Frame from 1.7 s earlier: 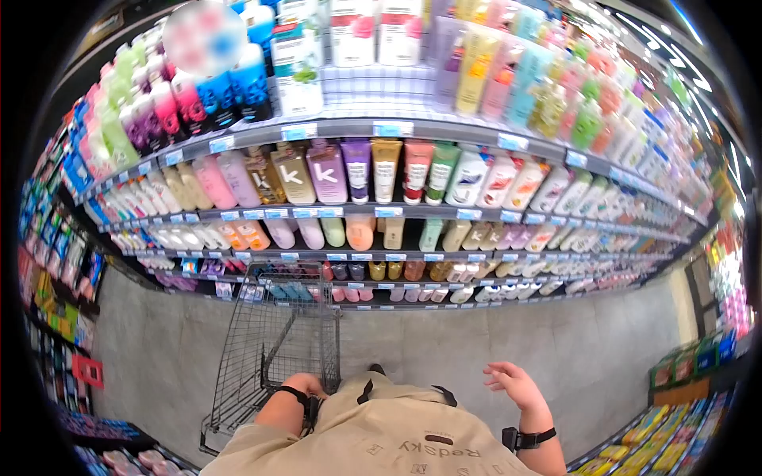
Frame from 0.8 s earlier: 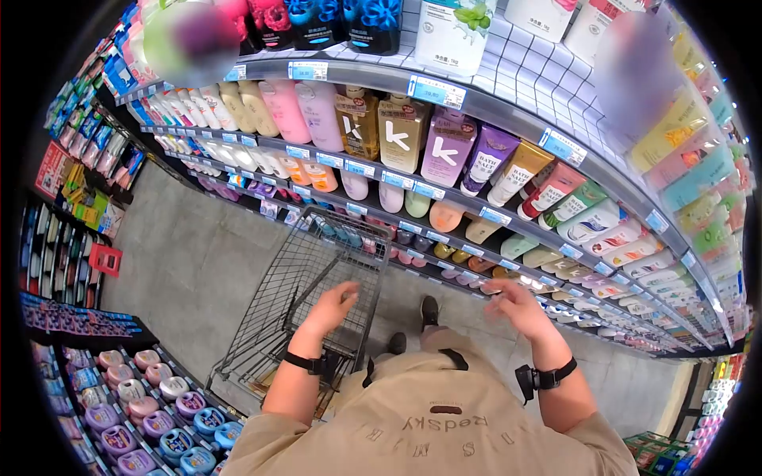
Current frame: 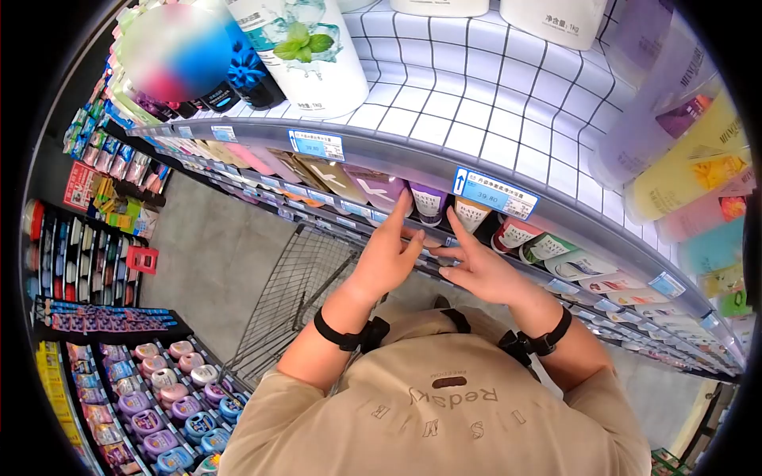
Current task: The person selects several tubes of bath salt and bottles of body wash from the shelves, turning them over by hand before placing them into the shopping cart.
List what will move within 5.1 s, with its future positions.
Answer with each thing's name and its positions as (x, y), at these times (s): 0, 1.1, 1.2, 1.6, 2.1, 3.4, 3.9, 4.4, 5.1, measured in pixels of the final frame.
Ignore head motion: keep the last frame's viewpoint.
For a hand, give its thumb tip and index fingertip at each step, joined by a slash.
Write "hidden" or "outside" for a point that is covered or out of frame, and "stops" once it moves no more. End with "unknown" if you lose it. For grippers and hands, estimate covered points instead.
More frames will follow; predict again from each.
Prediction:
purple bath salt tube: (429, 203) (433, 212) (433, 211) (431, 209) (416, 232) (276, 437) (283, 404) (304, 370) (335, 360)
left hand: (422, 234)/(404, 190) (430, 231)/(417, 197) (433, 228)/(420, 194) (431, 220)/(420, 184) (409, 248)/(408, 219) (252, 438)/(256, 433) (269, 413)/(272, 413) (288, 377)/(288, 381) (340, 369)/(340, 374)
right hand: (444, 270)/(454, 209) (450, 273)/(453, 215) (448, 272)/(455, 210) (444, 263)/(450, 204) (439, 298)/(439, 227) (305, 433)/(310, 427) (294, 381)/(300, 379) (316, 348)/(323, 351) (333, 362)/(338, 365)

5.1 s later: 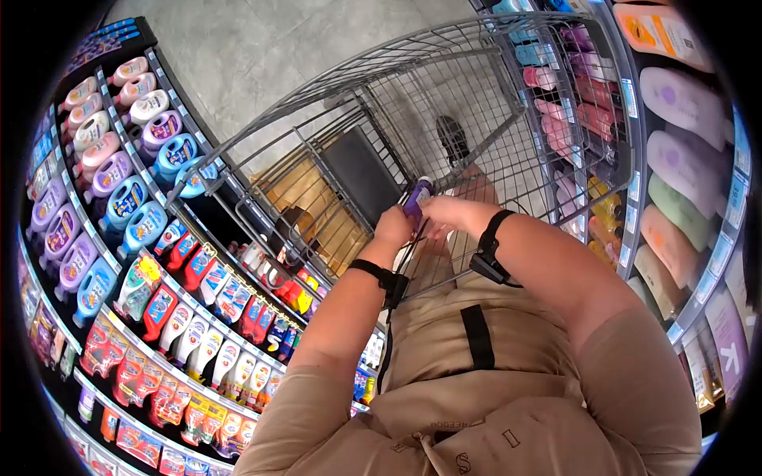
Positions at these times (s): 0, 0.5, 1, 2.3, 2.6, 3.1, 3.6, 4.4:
purple bath salt tube: (416, 200) (410, 209) (405, 222) stops
gold and white bath salt tube: (699, 369) (699, 369) (699, 369) (699, 369) (699, 369) (688, 377) (635, 400) (373, 401)
left hand: (411, 215)/(403, 218) (394, 215)/(387, 217) (330, 277)/(334, 287) (672, 370)/(678, 363) (690, 383)/(709, 374) (683, 390)/(696, 388) (629, 434)/(649, 435) (301, 454)/(321, 437)
right hand: (422, 213)/(418, 214) (447, 185)/(446, 183) (534, 285)/(532, 268) (645, 412)/(672, 388) (660, 411)/(691, 393) (651, 418)/(683, 395) (627, 410)/(657, 393) (448, 432)/(440, 407)

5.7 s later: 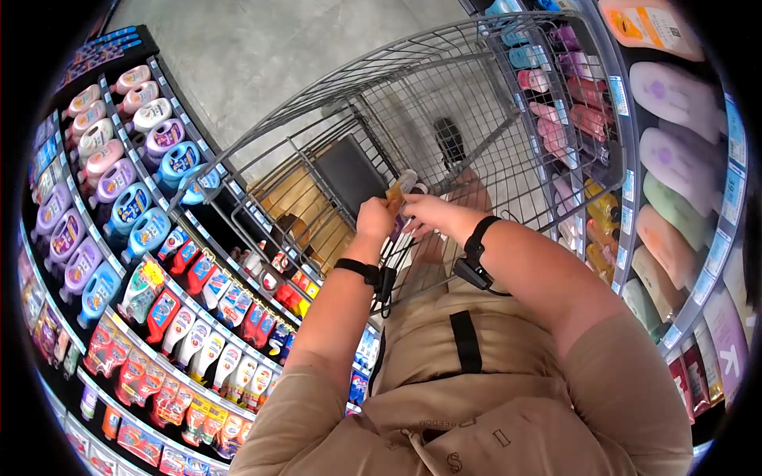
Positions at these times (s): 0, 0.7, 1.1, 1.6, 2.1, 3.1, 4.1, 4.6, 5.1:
pink and red bath salt tube: (684, 392) (684, 392) (684, 392) (684, 392) (684, 392) (680, 395) (536, 435) (355, 396) (363, 290)
left hand: (398, 197)/(391, 209) (378, 212)/(377, 217) (324, 276)/(330, 261) (341, 305)/(352, 291) (568, 348)/(570, 327) (673, 398)/(688, 387) (523, 472)/(541, 474) (303, 415)/(309, 395) (314, 317)/(325, 309)
right hand: (403, 209)/(401, 194) (443, 200)/(444, 188) (525, 260)/(517, 232) (564, 355)/(563, 336) (600, 392)/(612, 375) (643, 422)/(669, 412) (537, 422)/(551, 399) (427, 403)/(424, 373) (417, 262)/(411, 253)

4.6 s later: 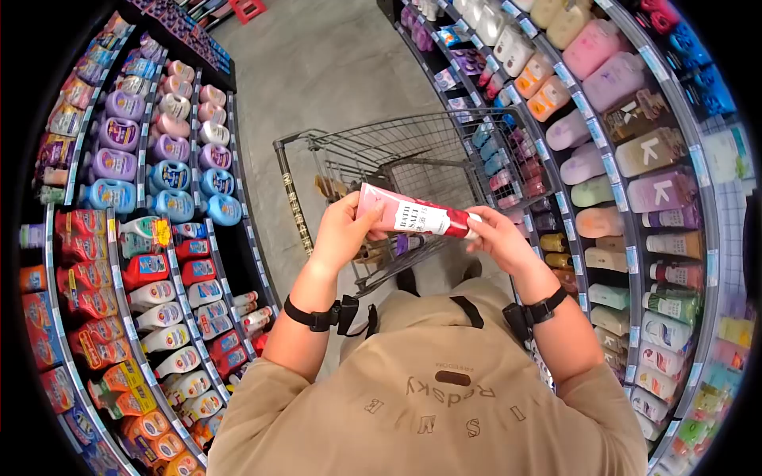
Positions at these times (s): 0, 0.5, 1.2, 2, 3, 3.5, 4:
left hand: (382, 200)/(383, 203) (388, 187)/(390, 196) (410, 195)/(405, 203) (402, 204)/(397, 213) (480, 202)/(472, 211) (631, 267)/(638, 268) (668, 312)/(673, 295)
right hand: (468, 214)/(460, 210) (441, 202)/(434, 208) (414, 197)/(410, 201) (470, 190)/(467, 195) (586, 302)/(578, 303) (640, 342)/(653, 325) (652, 340)/(670, 322)

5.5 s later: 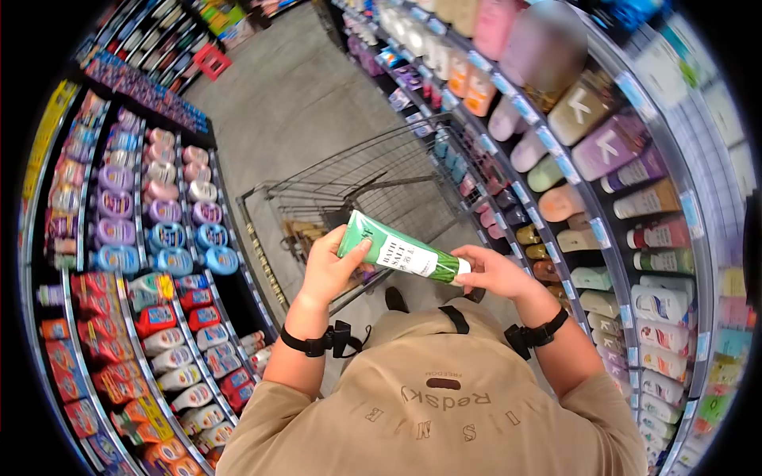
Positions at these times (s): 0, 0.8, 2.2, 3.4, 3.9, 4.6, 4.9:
gold and white bath salt tube: (380, 257) (380, 257) (380, 257) (368, 242) (437, 247) (558, 263) (609, 251)
green bath salt tube: (402, 251) (361, 249) (364, 224) stops
left hand: (367, 239)/(370, 234) (333, 240)/(329, 250) (369, 237)/(362, 247) (349, 233)/(343, 234) (405, 278)/(410, 270) (539, 280)/(542, 261) (615, 244)/(629, 228)
right hand: (456, 277)/(448, 258) (387, 233)/(384, 240) (386, 241)/(388, 246) (375, 247)/(370, 232) (440, 234)/(428, 235) (553, 277)/(555, 262) (621, 264)/(635, 240)

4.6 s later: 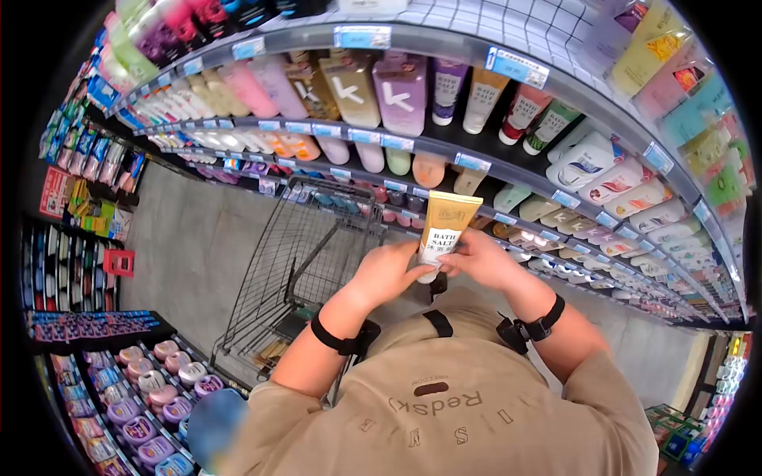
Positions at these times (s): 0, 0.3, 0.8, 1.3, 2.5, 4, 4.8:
gold and white bath salt tube: (443, 233) (479, 177) (487, 136) (477, 126) (488, 113) stops
left hand: (429, 269)/(422, 249) (473, 172)/(474, 144) (473, 140)/(474, 118) (472, 134)/(463, 123) (310, 289)/(302, 273) (330, 339)/(331, 344) (340, 329)/(343, 335)
right hand: (440, 255)/(435, 238) (495, 182)/(487, 149) (497, 147)/(490, 120) (488, 131)/(486, 131) (464, 167)/(479, 151) (340, 320)/(337, 324) (350, 324)/(341, 323)

